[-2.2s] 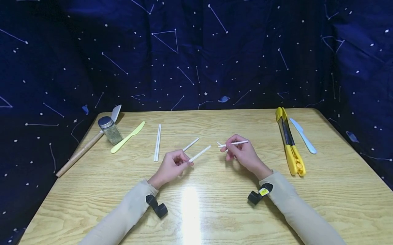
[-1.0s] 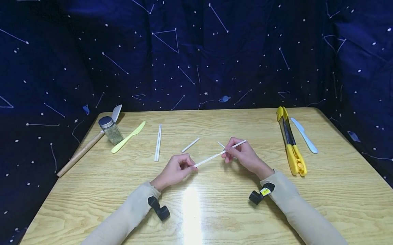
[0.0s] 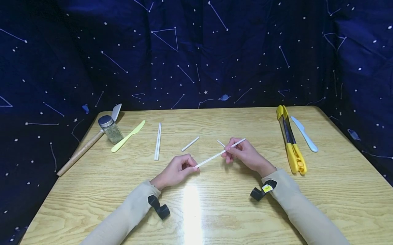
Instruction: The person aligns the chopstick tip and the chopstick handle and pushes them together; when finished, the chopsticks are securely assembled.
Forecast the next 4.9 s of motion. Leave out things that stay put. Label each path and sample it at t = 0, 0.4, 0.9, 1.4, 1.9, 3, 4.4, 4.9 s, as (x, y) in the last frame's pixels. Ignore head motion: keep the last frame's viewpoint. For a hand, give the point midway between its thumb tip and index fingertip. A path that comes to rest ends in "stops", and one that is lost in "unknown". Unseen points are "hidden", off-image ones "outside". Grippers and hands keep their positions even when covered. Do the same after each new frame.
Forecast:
white chopstick handle: (208, 160) (209, 160) (210, 158) (208, 164) (206, 176) (206, 175) (172, 146) (172, 148)
white chopstick tip: (233, 146) (233, 145) (232, 142) (230, 144) (222, 150) (220, 151) (171, 124) (174, 131)
left hand: (201, 170) (202, 170) (204, 169) (205, 167) (212, 176) (211, 177) (178, 143) (178, 146)
right hand: (230, 150) (228, 150) (227, 147) (224, 150) (219, 157) (216, 162) (230, 147) (230, 147)

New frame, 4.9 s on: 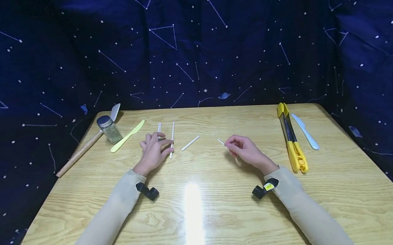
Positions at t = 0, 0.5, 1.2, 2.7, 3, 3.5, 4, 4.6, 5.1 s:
white chopstick handle: (191, 143) (191, 143) (191, 143) (192, 144) (195, 146) (200, 151) (206, 155) (209, 157) (210, 158)
white chopstick tip: (225, 145) (225, 145) (225, 145) (226, 147) (227, 140) (235, 140) (239, 139) (238, 142) (235, 143)
left hand: (178, 145) (176, 142) (184, 149) (188, 153) (189, 154) (194, 163) (204, 163) (207, 165) (207, 166)
right hand: (230, 146) (236, 144) (233, 150) (235, 148) (233, 142) (235, 142) (236, 140) (234, 142) (232, 144)

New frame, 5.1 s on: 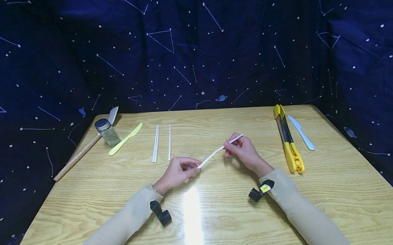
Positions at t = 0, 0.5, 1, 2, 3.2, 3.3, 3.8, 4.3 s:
white chopstick handle: (208, 159) (209, 161) (211, 162) (210, 183) (206, 179) (203, 176) (184, 155) (176, 152)
white chopstick tip: (230, 142) (230, 143) (231, 142) (217, 152) (210, 148) (207, 146) (183, 129) (178, 134)
left hand: (204, 167) (205, 168) (208, 170) (217, 176) (213, 173) (211, 170) (191, 151) (182, 148)
right hand: (229, 145) (228, 146) (229, 146) (217, 159) (220, 156) stops

